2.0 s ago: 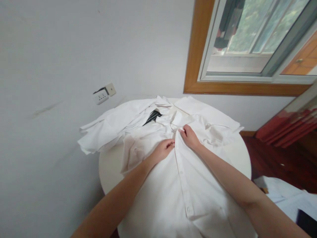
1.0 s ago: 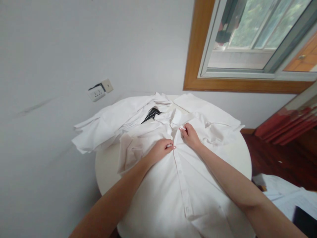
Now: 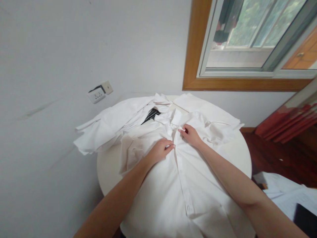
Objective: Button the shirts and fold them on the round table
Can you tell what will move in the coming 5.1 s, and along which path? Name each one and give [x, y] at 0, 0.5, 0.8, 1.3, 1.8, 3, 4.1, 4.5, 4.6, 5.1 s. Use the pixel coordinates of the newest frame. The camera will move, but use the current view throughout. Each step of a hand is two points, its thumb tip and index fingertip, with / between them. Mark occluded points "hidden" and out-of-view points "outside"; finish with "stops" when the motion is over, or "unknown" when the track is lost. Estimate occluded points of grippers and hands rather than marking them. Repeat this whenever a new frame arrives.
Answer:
white button-up shirt: [178, 180] [177, 174] [177, 170] [177, 169] [177, 171] [177, 171] [178, 173] [179, 174] stops
left hand: [174, 146]/[174, 148] [171, 144]/[172, 142] [169, 138]/[173, 138] [174, 141]/[176, 141] [174, 149]/[176, 148] [178, 153]/[177, 152] [177, 152]/[176, 153] [178, 153]/[177, 154] stops
right hand: [180, 129]/[185, 132] [181, 123]/[184, 125] [181, 130]/[181, 127] [183, 146]/[183, 147] [185, 143]/[185, 144] [186, 143]/[185, 145] [188, 150]/[189, 156] [190, 149]/[192, 155] [189, 149]/[193, 155] [190, 155]/[195, 158]

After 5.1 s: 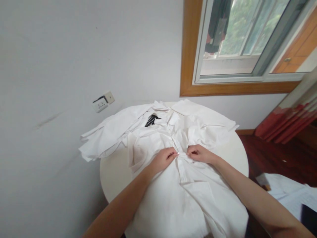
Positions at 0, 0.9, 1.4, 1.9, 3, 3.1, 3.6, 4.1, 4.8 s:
white button-up shirt: [181, 173] [179, 170] [171, 166] [169, 166] [171, 168] stops
left hand: [177, 155]/[176, 158] [178, 154]/[177, 155] [160, 141]/[164, 139] [166, 145]/[169, 143] [168, 151]/[171, 150] [168, 151]/[171, 151] [168, 152]/[169, 152] stops
right hand: [189, 157]/[194, 159] [195, 138]/[197, 143] [197, 132]/[198, 137] [173, 148]/[169, 142] [174, 147]/[174, 149] [174, 147]/[174, 150] [174, 148]/[173, 150] [174, 152]/[171, 152] [173, 155]/[173, 154]

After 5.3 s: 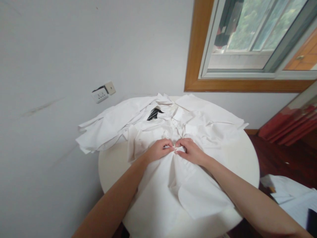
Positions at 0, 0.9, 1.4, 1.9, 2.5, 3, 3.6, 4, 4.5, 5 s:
white button-up shirt: [174, 167] [174, 167] [174, 166] [175, 167] [179, 176] [182, 184] [180, 168] [181, 167] hidden hidden
left hand: [175, 149]/[172, 150] [173, 145]/[173, 151] [174, 153]/[174, 150] [174, 149]/[171, 150] [171, 140]/[168, 147] [167, 126]/[167, 128] [163, 121]/[155, 121] [159, 108]/[157, 109] unknown
right hand: [176, 152]/[175, 147] [177, 152]/[175, 152] [178, 151]/[176, 152] [182, 150]/[179, 154] [203, 129]/[199, 126] [191, 122]/[186, 123] [183, 117]/[187, 115] [186, 114]/[186, 115] [180, 94]/[180, 90] [181, 95]/[184, 83]

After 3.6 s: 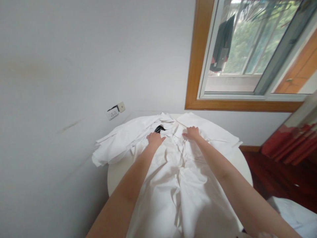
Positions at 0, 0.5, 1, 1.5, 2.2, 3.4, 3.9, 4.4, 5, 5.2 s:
white button-up shirt: [180, 182] [180, 179] [182, 192] [188, 197] [195, 191] [119, 126] [131, 135] [129, 139] stops
white button-up shirt: [212, 128] [212, 128] [212, 128] [212, 128] [212, 128] [212, 128] [212, 128] [206, 130] [210, 138] [207, 150]
left hand: [166, 137]/[158, 137] [162, 127]/[161, 127] unknown
right hand: [183, 134]/[187, 132] [186, 132]/[186, 132] [179, 120]/[180, 116] [180, 120]/[183, 111] [186, 115]/[191, 109] [162, 103]/[165, 101] [163, 119]/[166, 118] [188, 129]/[189, 124] [204, 145]/[202, 143] [206, 160]/[200, 156]

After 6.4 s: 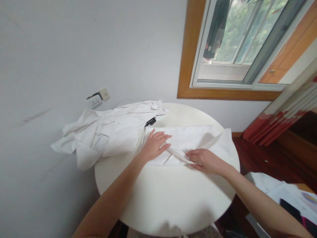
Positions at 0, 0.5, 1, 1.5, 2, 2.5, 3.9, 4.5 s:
white button-up shirt: [188, 145] [195, 160] [197, 162] [194, 166] [190, 176] [185, 174] [183, 171] [185, 171]
left hand: [169, 144]/[171, 139] [176, 158]/[175, 156] [174, 159]/[175, 157] [169, 108]/[169, 106] [177, 137]/[180, 132] [163, 138]/[163, 138] [166, 145]/[169, 141] [155, 132]/[146, 135]
right hand: [191, 164]/[188, 164] [203, 213]/[204, 210] [193, 213]/[179, 188] outside/[184, 225] [195, 166]/[186, 164] [191, 146]/[188, 137] [190, 149]/[185, 149] [193, 132]/[186, 129]

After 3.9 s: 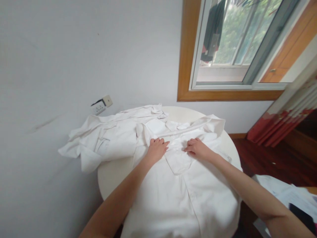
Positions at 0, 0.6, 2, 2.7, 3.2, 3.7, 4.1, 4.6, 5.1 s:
left hand: [166, 148]/[169, 144] [154, 135]/[146, 138] [170, 133]/[173, 133] [174, 135]/[174, 135] [176, 135]/[174, 136] [175, 134]/[173, 136] [173, 132]/[173, 136] [164, 128]/[163, 127] [171, 134]/[174, 134]
right hand: [190, 152]/[185, 151] [192, 135]/[186, 131] [177, 133]/[176, 134] [177, 133]/[176, 134] [177, 134]/[176, 136] [177, 133]/[178, 137] [176, 136]/[174, 134] [187, 125]/[187, 127] [190, 124]/[189, 128]

